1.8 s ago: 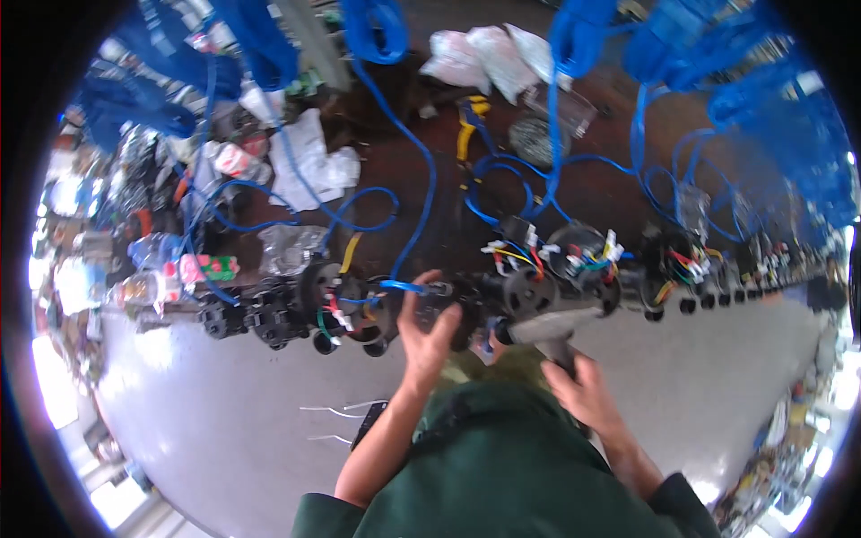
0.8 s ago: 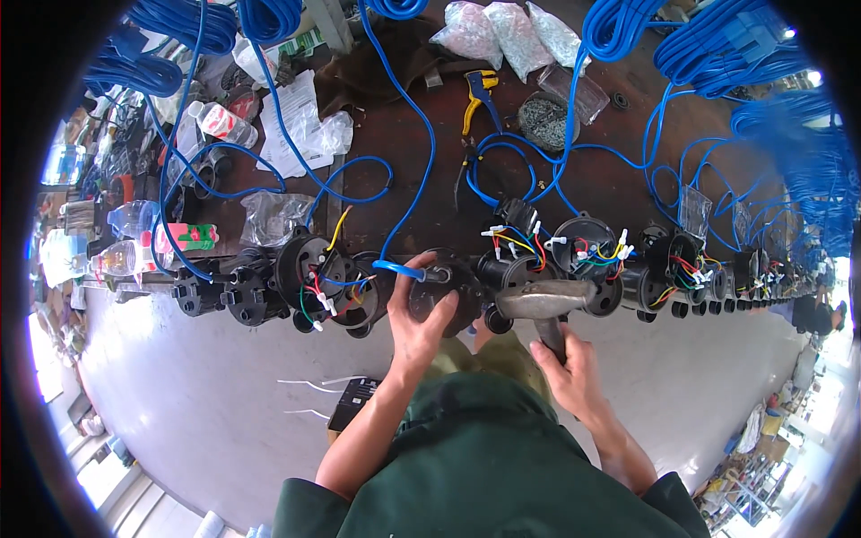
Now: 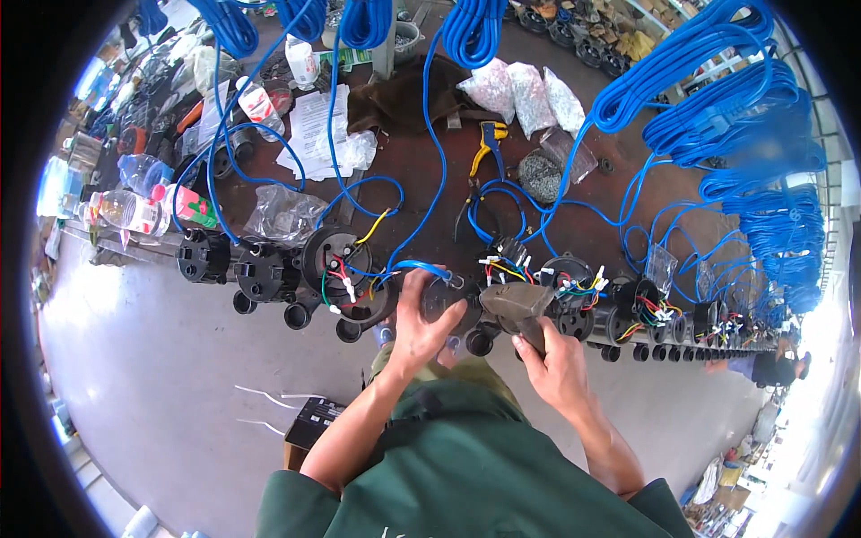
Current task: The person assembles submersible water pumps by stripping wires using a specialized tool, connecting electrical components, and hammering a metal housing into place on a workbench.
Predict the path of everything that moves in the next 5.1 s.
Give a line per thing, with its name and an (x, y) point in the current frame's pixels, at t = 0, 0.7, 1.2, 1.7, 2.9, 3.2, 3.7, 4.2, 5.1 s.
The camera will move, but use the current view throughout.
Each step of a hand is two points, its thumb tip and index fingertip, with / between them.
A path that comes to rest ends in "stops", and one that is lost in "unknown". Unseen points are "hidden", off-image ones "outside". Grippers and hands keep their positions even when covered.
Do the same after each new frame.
steel hammer with dark handle: (521, 311) (496, 308) (553, 318) (492, 327) (477, 343) (441, 319) (526, 363) (508, 378) (648, 368)
black pump cap with blue cord: (449, 301) (445, 309) (452, 304) (449, 305) (445, 298) (449, 302) (430, 315) (436, 312) (460, 305)
left hand: (466, 311)/(441, 269) (472, 331)/(445, 271) (467, 329)/(442, 268) (467, 337)/(444, 270) (456, 323)/(433, 272) (455, 321)/(429, 269) (446, 345)/(434, 328) (447, 355)/(438, 345) (544, 371)/(542, 358)
right hand: (517, 338)/(529, 329) (478, 348)/(488, 327) (525, 341)/(536, 326) (501, 348)/(518, 336) (486, 372)/(502, 352) (459, 356)/(479, 345) (515, 386)/(519, 393) (498, 392)/(511, 395) (661, 380)/(669, 376)

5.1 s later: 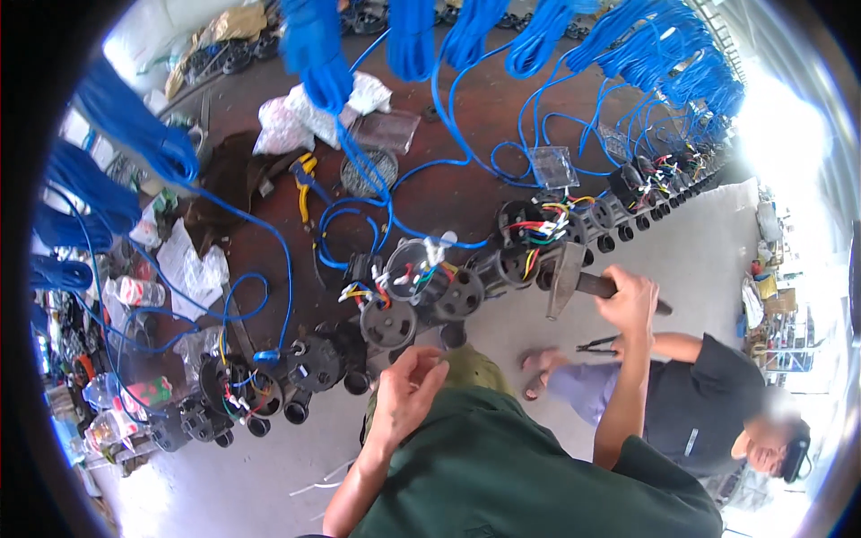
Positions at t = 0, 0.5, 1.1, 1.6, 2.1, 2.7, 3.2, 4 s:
steel hammer with dark handle: (581, 281) (573, 246) (567, 236) (573, 235) stops
black pump cap with blue cord: (417, 269) (400, 266) (422, 247) (422, 247) (414, 252) (419, 244) (474, 245) (453, 224)
left hand: (442, 368)/(438, 354) (391, 287)/(374, 273) (363, 259)/(356, 237) (346, 285)/(358, 257) (411, 254)/(406, 264) (412, 274)/(415, 223) (474, 270)/(433, 237) (446, 255)/(447, 257)
right hand: (600, 287)/(605, 279) (594, 250)/(595, 242) (586, 247)/(586, 230) (591, 231)/(582, 223) (508, 276)/(499, 266) (439, 215)/(437, 225) (488, 206)/(477, 213) (453, 207)/(440, 222)

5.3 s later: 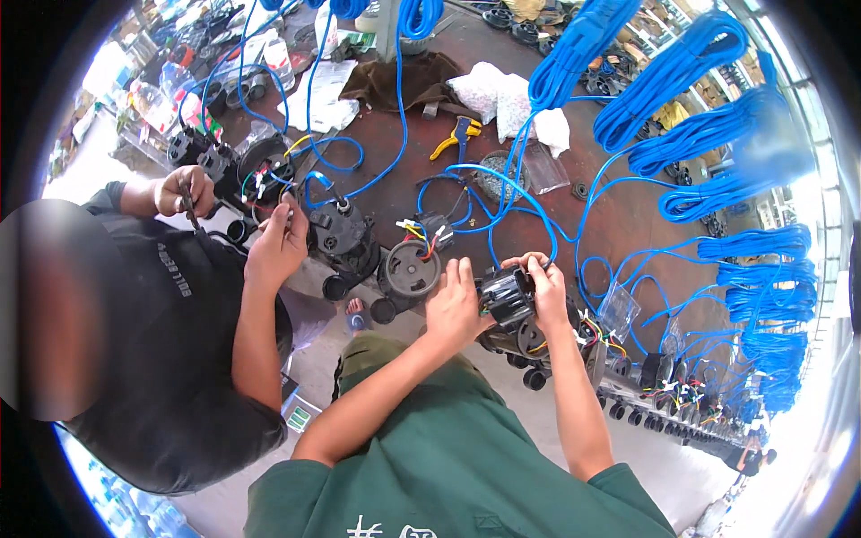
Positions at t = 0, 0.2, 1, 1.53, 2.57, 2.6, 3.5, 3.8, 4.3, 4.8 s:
steel hammer with dark handle: (599, 365) (599, 365) (599, 365) (599, 365) (599, 365) (599, 365) (594, 387) (532, 381) (535, 360) (558, 340)
black pump cap with blue cord: (507, 296) (500, 299) (479, 305) (457, 309) (448, 321) (449, 320) (459, 318) (462, 318) (458, 317) (468, 315)
left hand: (485, 318)/(463, 257) (477, 324)/(468, 268) (473, 334)/(462, 270) (454, 335)/(446, 288) (442, 330)/(442, 297) (446, 322)/(442, 282) (488, 313)/(487, 282) (490, 312)/(489, 282) (490, 314)/(488, 284) (503, 339)/(483, 272)
right hand: (530, 257)/(521, 260) (524, 262)/(513, 267) (506, 271)/(497, 274) (483, 285)/(483, 279) (479, 290)/(478, 280) (479, 290)/(477, 280) (618, 403)/(625, 395) (545, 396)/(546, 380) (536, 377)/(546, 366) (549, 371)/(551, 360)

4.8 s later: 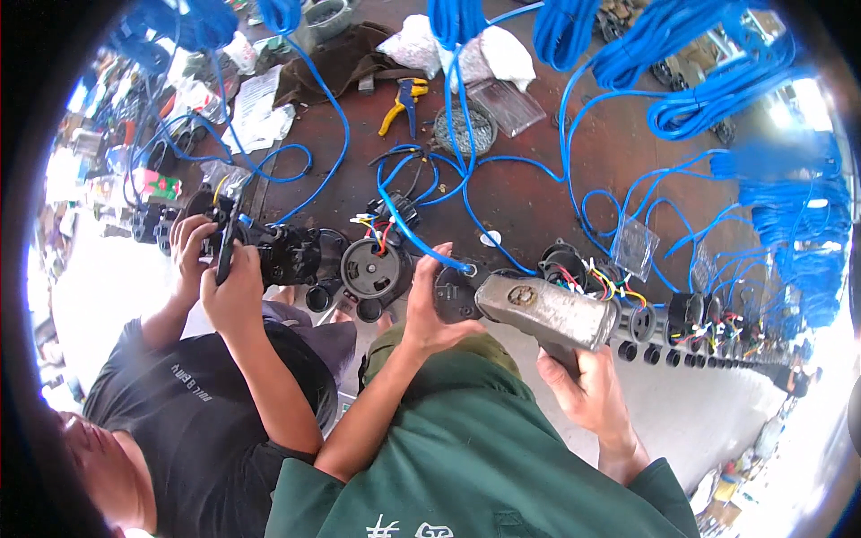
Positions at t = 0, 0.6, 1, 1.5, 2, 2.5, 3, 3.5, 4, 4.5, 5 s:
steel hammer with dark handle: (546, 316) (483, 299) (561, 305) (476, 299) (517, 301) (500, 290) (554, 310) (511, 377) (639, 342) (629, 329) (657, 330)
black pump cap with blue cord: (562, 266) (562, 266) (562, 266) (562, 266) (562, 266) (562, 266) (562, 266) (562, 266) (562, 266) (524, 251) (552, 245)
left hand: (488, 320)/(449, 252) (491, 312)/(459, 256) (488, 310)/(457, 255) (486, 313)/(457, 256) (487, 312)/(455, 259) (482, 318)/(440, 251) (465, 328)/(460, 305) (454, 349)/(450, 338) (563, 312)/(558, 302) (518, 230)/(525, 221) (542, 220)/(556, 203)
right hand: (534, 361)/(539, 345) (493, 331)/(510, 320) (540, 340)/(551, 333) (481, 331)/(501, 323) (522, 334)/(543, 324) (521, 342)/(522, 342) (550, 347)/(558, 349) (520, 395)/(535, 389) (642, 361)/(657, 359) (640, 346)/(655, 332) (666, 340)/(678, 331)

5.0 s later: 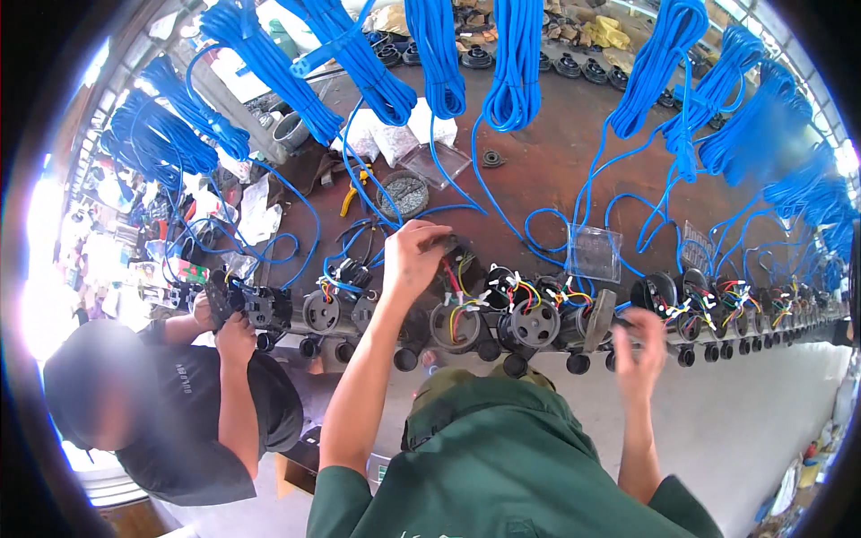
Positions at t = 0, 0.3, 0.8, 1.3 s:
black pump cap with blue cord: (459, 266) (494, 266) (491, 271) (478, 286)
left hand: (439, 247)/(446, 229) (481, 271)/(493, 245) (479, 282)/(432, 241) (480, 322)/(475, 301)
right hand: (619, 330)/(631, 316) (496, 219)/(484, 261) (483, 222)/(461, 251) (481, 260)/(449, 252)

